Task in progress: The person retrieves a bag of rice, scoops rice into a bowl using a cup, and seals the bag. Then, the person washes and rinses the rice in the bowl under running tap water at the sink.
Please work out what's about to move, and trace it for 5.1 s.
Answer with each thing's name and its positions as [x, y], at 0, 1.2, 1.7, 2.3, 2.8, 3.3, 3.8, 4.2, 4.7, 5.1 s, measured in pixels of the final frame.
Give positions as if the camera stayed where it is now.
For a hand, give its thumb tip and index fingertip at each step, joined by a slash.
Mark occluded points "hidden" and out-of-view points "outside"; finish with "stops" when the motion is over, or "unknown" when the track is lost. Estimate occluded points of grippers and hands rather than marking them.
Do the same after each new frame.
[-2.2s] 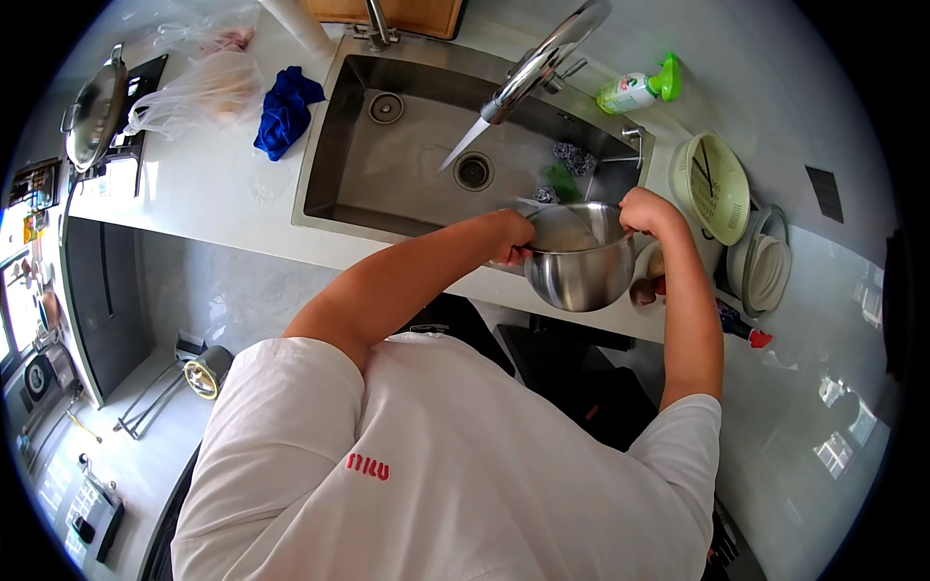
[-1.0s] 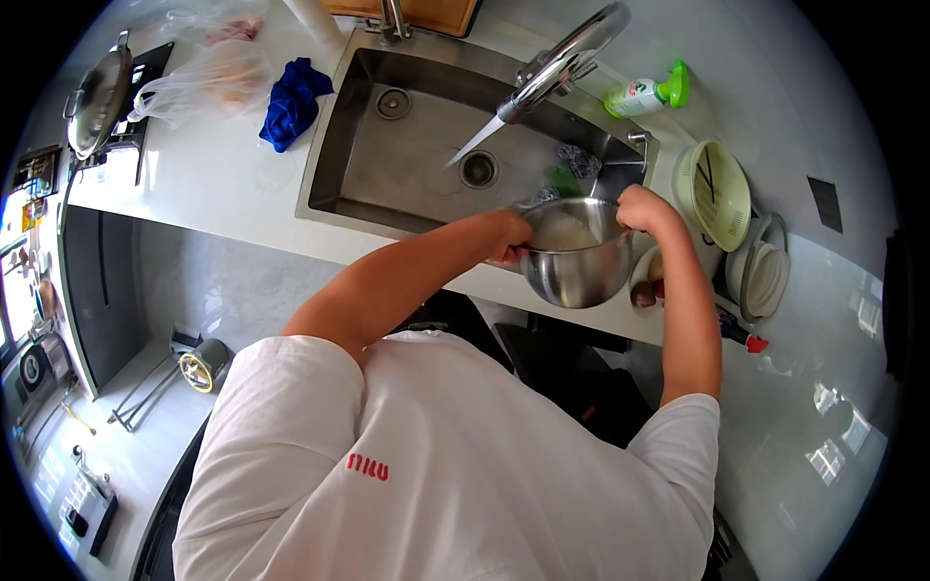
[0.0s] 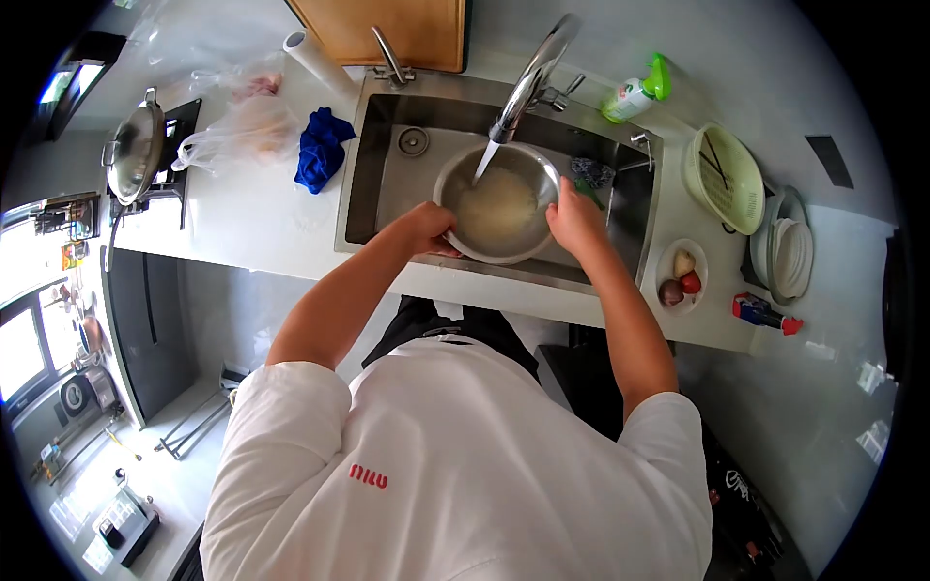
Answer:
stainless steel rice bowl: [498, 202] [492, 187] [502, 184] [502, 186] [498, 190] [503, 186] [501, 187] [504, 176] stops
left hand: [457, 227]/[456, 227] [457, 213]/[457, 215] [462, 210]/[462, 209] [463, 216]/[461, 214] [459, 218]/[456, 215] [464, 214]/[463, 213] [462, 215]/[461, 212] [464, 206]/[464, 201] stops
right hand: [558, 205]/[566, 185] [486, 204]/[488, 188] [474, 208]/[478, 198] [452, 216]/[455, 209] [445, 216]/[451, 213] [461, 196]/[462, 183] [454, 193]/[453, 191] [455, 214]/[458, 208] [464, 217]/[467, 216] [470, 170]/[475, 163]

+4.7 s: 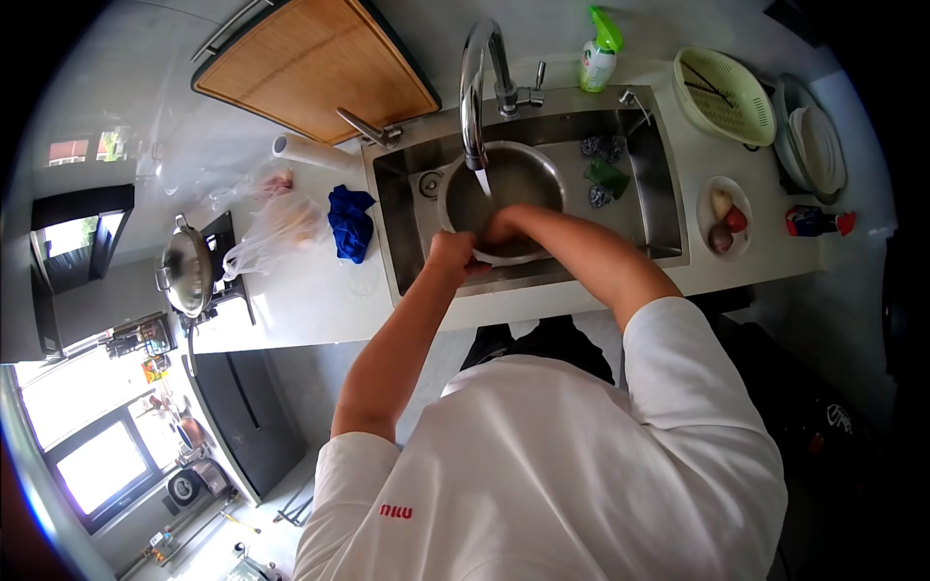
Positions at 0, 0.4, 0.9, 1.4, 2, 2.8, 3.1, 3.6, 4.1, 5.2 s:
stainless steel rice bowl: [503, 200] [498, 198] [503, 194] [500, 195] [499, 196] [490, 195] [487, 196] [489, 203] [501, 207] [541, 230]
left hand: [476, 240]/[476, 238] [476, 236]/[476, 235] [477, 235]/[476, 233] [473, 235]/[474, 233] [476, 236]/[476, 231] [469, 236]/[469, 233] [463, 237]/[463, 230] [466, 241]/[464, 235] [478, 246]/[477, 241] [517, 262]/[518, 263]
right hand: [480, 247]/[486, 244] [475, 200]/[478, 191] [468, 230]/[467, 221] [480, 237]/[485, 236] [497, 223]/[502, 210] [484, 160]/[477, 166] [469, 172]/[471, 180] [484, 167]/[478, 169] [487, 192]/[483, 191] [585, 195]/[584, 174]

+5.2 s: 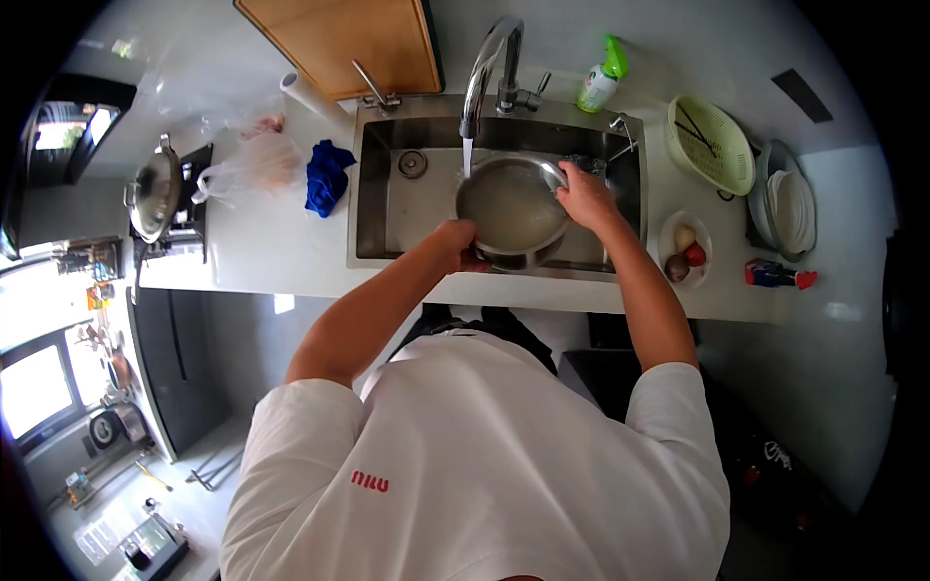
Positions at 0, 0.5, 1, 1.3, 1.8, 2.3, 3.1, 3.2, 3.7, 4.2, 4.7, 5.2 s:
stainless steel rice bowl: [513, 211] [557, 236] [573, 242] [580, 246] [585, 251] [586, 255] [582, 255] [582, 255] [582, 255] [575, 250] [569, 248] [564, 249]
left hand: [484, 235]/[483, 239] [523, 256]/[522, 266] [538, 251]/[537, 269] [545, 249]/[544, 269] [550, 250]/[547, 273] [548, 250]/[544, 277] [546, 246]/[544, 277] [545, 246]/[544, 277] [541, 243]/[542, 274] [534, 240]/[538, 267] [527, 237]/[534, 265] [520, 236]/[528, 265]
right hand: [561, 187]/[564, 170] [605, 203]/[599, 187] [622, 208]/[615, 192] [626, 210]/[620, 199] [634, 214]/[631, 215] [633, 215]/[634, 216] [626, 216]/[621, 209] [626, 216]/[620, 209] [623, 214]/[618, 207] [615, 209]/[612, 205] [609, 204]/[603, 201] [604, 204]/[601, 202]

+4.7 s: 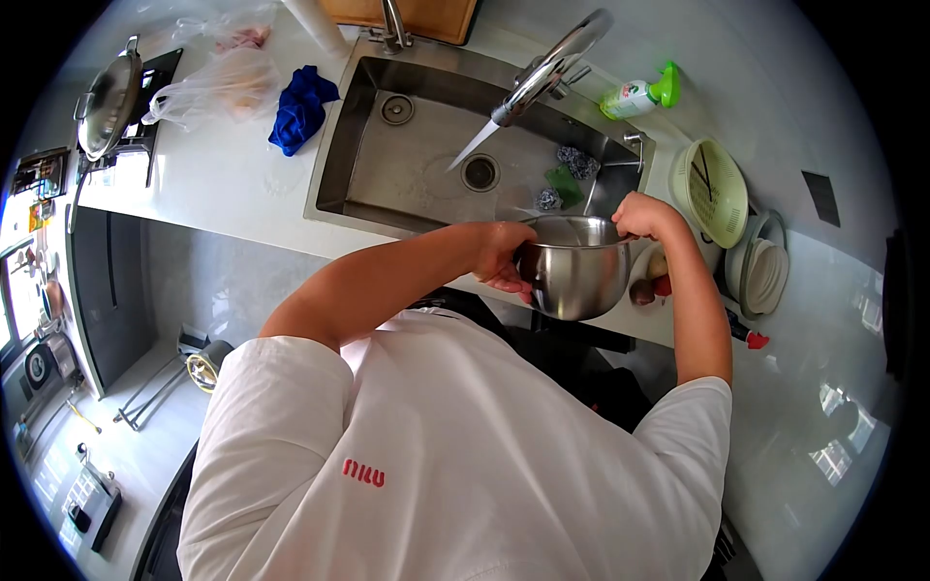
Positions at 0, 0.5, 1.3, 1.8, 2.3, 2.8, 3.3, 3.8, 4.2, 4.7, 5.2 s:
stainless steel rice bowl: [573, 267] [568, 266] [471, 177] [501, 193] [470, 191] [481, 175] [490, 171] [490, 155] [481, 181] [537, 237] [549, 248]
left hand: [535, 246]/[533, 275] [527, 242]/[526, 273] [429, 193]/[423, 210] [454, 207]/[449, 211] [423, 205]/[419, 213] [429, 193]/[428, 196] [436, 178]/[438, 170] [423, 165]/[408, 131] [435, 187]/[426, 176] [489, 248]/[487, 250] [500, 258]/[497, 262]
right hand: [625, 235]/[618, 227] [621, 233]/[616, 228] [532, 168]/[538, 145] [563, 193]/[572, 186] [531, 198]/[540, 193] [543, 187]/[555, 183] [548, 196]/[564, 189] [546, 181]/[565, 176] [538, 197]/[551, 185] [599, 228]/[601, 198] [604, 220]/[597, 200]

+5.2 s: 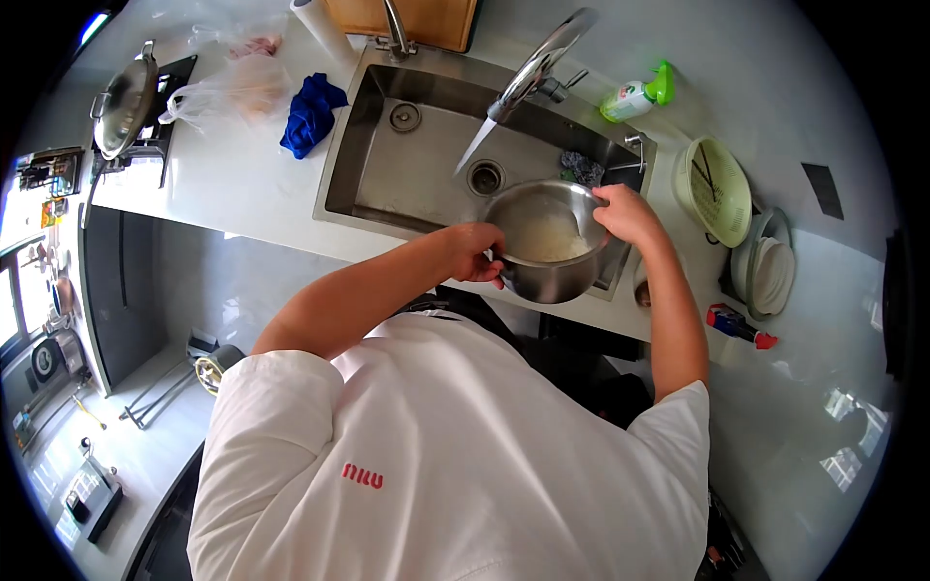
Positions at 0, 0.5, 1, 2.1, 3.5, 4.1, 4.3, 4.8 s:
left hand: [499, 251]/[497, 257] [507, 244]/[504, 255] [512, 242]/[507, 254] stops
right hand: [601, 212]/[594, 195] [607, 211]/[597, 206] [606, 212]/[602, 216] [612, 217]/[608, 216] [607, 214]/[610, 215] [609, 214]/[602, 213] stops

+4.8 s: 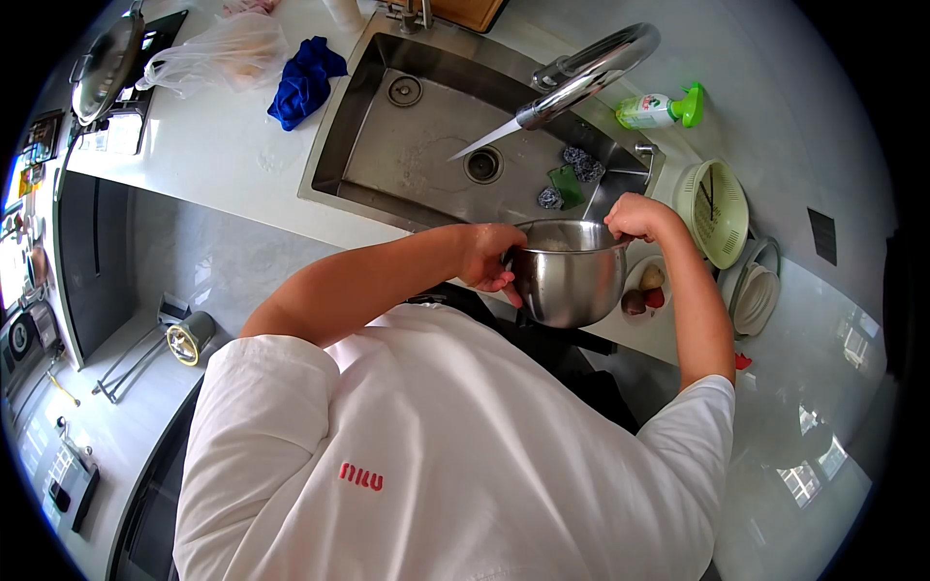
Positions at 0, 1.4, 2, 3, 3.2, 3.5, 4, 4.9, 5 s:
stainless steel rice bowl: [568, 272] [502, 192] [477, 190] [461, 161] [449, 165] [427, 162] [447, 164] [322, 179] [215, 176]
left hand: [523, 250]/[519, 269] [455, 210]/[454, 215] [436, 210]/[430, 216] [416, 189]/[410, 169] [405, 193]/[401, 179] [380, 202]/[382, 194] [397, 204]/[402, 202] [288, 234]/[297, 234] [185, 232]/[198, 227]
right hand: [619, 234]/[614, 231] [566, 182]/[573, 164] [544, 191]/[550, 168] [598, 66]/[594, 63] [604, 93]/[606, 86] [557, 206]/[552, 194] [574, 207]/[567, 190] [444, 194]/[457, 149] [319, 127]/[346, 80]

